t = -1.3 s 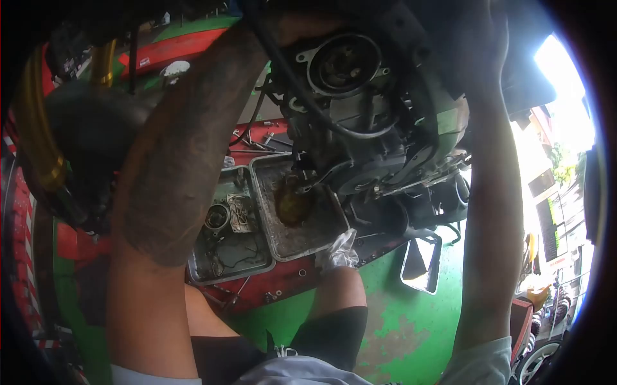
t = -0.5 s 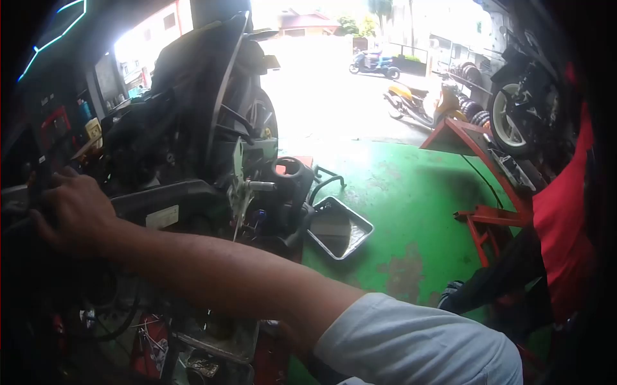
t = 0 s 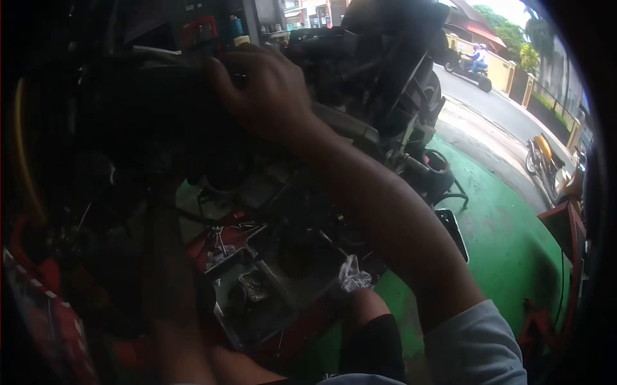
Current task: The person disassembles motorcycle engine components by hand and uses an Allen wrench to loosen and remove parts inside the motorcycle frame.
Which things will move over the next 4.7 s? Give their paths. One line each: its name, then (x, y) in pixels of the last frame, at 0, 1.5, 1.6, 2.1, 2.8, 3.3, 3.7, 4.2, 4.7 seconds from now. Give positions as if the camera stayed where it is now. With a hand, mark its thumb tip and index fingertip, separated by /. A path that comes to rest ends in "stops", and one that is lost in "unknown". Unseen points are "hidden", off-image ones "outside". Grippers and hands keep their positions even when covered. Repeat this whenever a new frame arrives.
right hand: (209, 70)/(222, 69) (207, 68)/(220, 64) (212, 66)/(222, 63) (210, 68)/(224, 68) (201, 66)/(200, 67) (191, 87)/(190, 81) (186, 86)/(186, 80) (184, 80)/(184, 77) (188, 85)/(189, 82)

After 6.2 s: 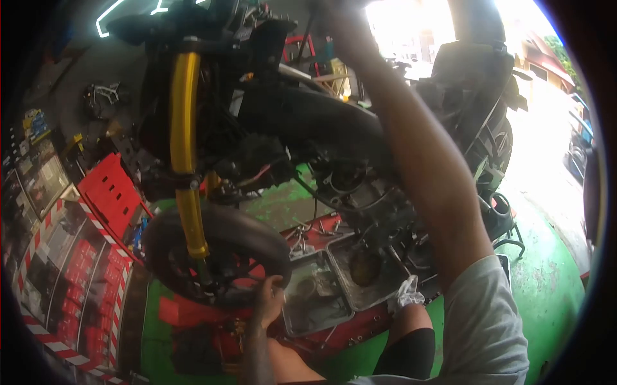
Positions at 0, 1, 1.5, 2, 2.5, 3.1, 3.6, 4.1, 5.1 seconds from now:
white rag: (408, 292) (408, 292) (408, 292) (399, 303) (423, 291) (443, 290) (435, 275) (420, 279) (416, 296)
long dark cam chain guide: (308, 34) (300, 313) stops
left hand: (279, 288)/(279, 280) (267, 352)/(269, 340) (289, 348)/(282, 346) (329, 327)/(325, 320) (432, 301)/(432, 289) (437, 306)/(438, 293) (429, 295)/(426, 287) (400, 283)/(411, 285) (422, 302)/(425, 295)
right hand: (311, 19)/(305, 16) (307, 323)/(299, 326) (364, 305)/(356, 301) (403, 301)/(404, 297) (438, 281)/(429, 281) (448, 289)/(442, 288) (432, 283)/(433, 276) stops

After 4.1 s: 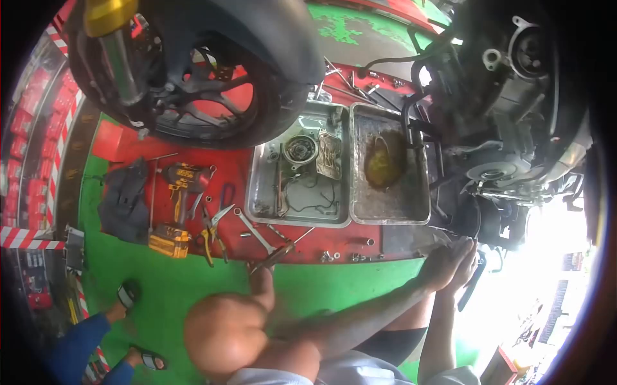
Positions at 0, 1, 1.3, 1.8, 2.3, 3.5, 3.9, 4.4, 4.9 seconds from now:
white rag: (461, 246) (435, 256) (459, 247) (394, 239) (401, 238) stops
silver Allen wrench: hidden hidden hidden hidden hidden (420, 98) (422, 100) (418, 95) (423, 127)
left hand: (470, 259)/(470, 265) (455, 285)/(460, 278) (443, 289)/(450, 282) (377, 193)/(379, 187) (432, 182)/(433, 177) (420, 98)/(418, 94) (423, 101)/(417, 96) (415, 98)/(412, 93) (430, 89)/(427, 84)
right hand: (457, 251)/(463, 245) (460, 262)/(470, 254) (462, 258)/(471, 249) (406, 239)/(425, 227) (465, 257)/(465, 257) (428, 269)/(436, 266) stops

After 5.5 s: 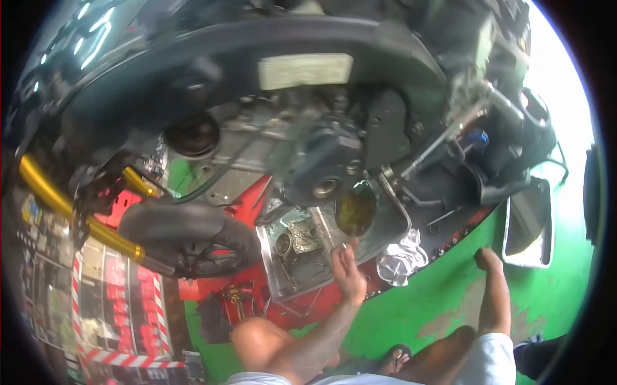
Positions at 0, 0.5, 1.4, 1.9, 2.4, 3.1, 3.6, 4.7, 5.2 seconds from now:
silver Allen wrench: (344, 247) (318, 333) (193, 188) (187, 178) (196, 173) (197, 176) (214, 166) (209, 223) (196, 166)
left hand: (348, 250)/(348, 244) (318, 318)/(293, 263) (193, 201)/(195, 189) (184, 185)/(188, 176) (193, 195)/(195, 181) (192, 193)/(196, 185) (206, 188)/(203, 164) (186, 217)/(182, 206) (188, 202)/(197, 192)
right hand: (476, 257)/(478, 258) (314, 303)/(309, 285) (190, 162)/(189, 149) (204, 167)/(194, 160) (207, 168)/(210, 162) (204, 171)/(194, 164) (204, 172)/(194, 166) (280, 166)/(263, 150) (252, 159)/(228, 121)

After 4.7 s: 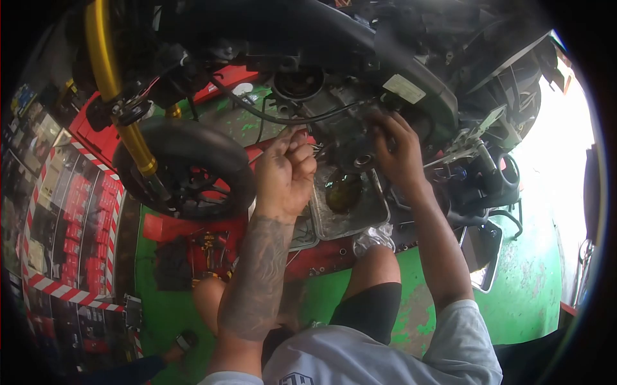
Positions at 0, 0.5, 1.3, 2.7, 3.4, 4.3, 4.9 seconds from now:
silver Allen wrench: (310, 146) (289, 103) (299, 91) (293, 112) (311, 124) (331, 116) (276, 98)
left hand: (288, 135)/(292, 125) (268, 127)/(275, 123) (282, 106)/(286, 99) (294, 103)/(295, 125) (311, 100)/(321, 98) (325, 122)/(333, 110) (281, 119)/(289, 117)
right hand: (377, 131)/(370, 118) (360, 119)/(361, 91) (335, 119)/(331, 79) (343, 120)/(330, 80) (331, 115)/(330, 82) (349, 111)/(345, 99) (349, 117)/(343, 104)

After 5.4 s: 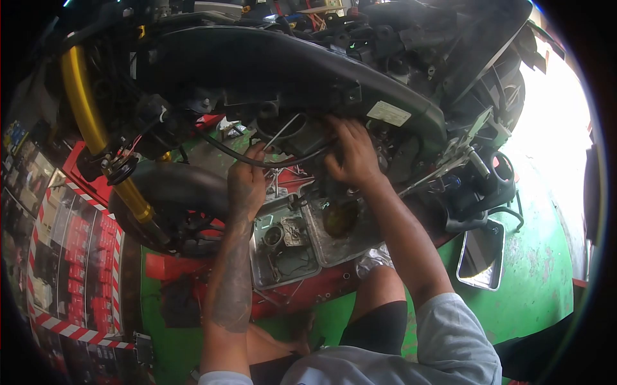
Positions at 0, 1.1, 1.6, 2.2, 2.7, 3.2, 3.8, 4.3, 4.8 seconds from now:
silver Allen wrench: (280, 133) (375, 157) hidden hidden hidden hidden hidden hidden hidden
left hand: (261, 152)/(264, 142) (373, 181)/(380, 175) (289, 262)/(292, 257) (312, 251)/(317, 241) (375, 337)/(380, 326) (540, 256)/(529, 238) unknown
right hand: (330, 153)/(326, 115) (330, 150)/(322, 120) (324, 153)/(325, 126) (322, 165)/(328, 146) (343, 183)/(343, 158) (504, 277)/(498, 279) (560, 303)/(556, 307) unknown

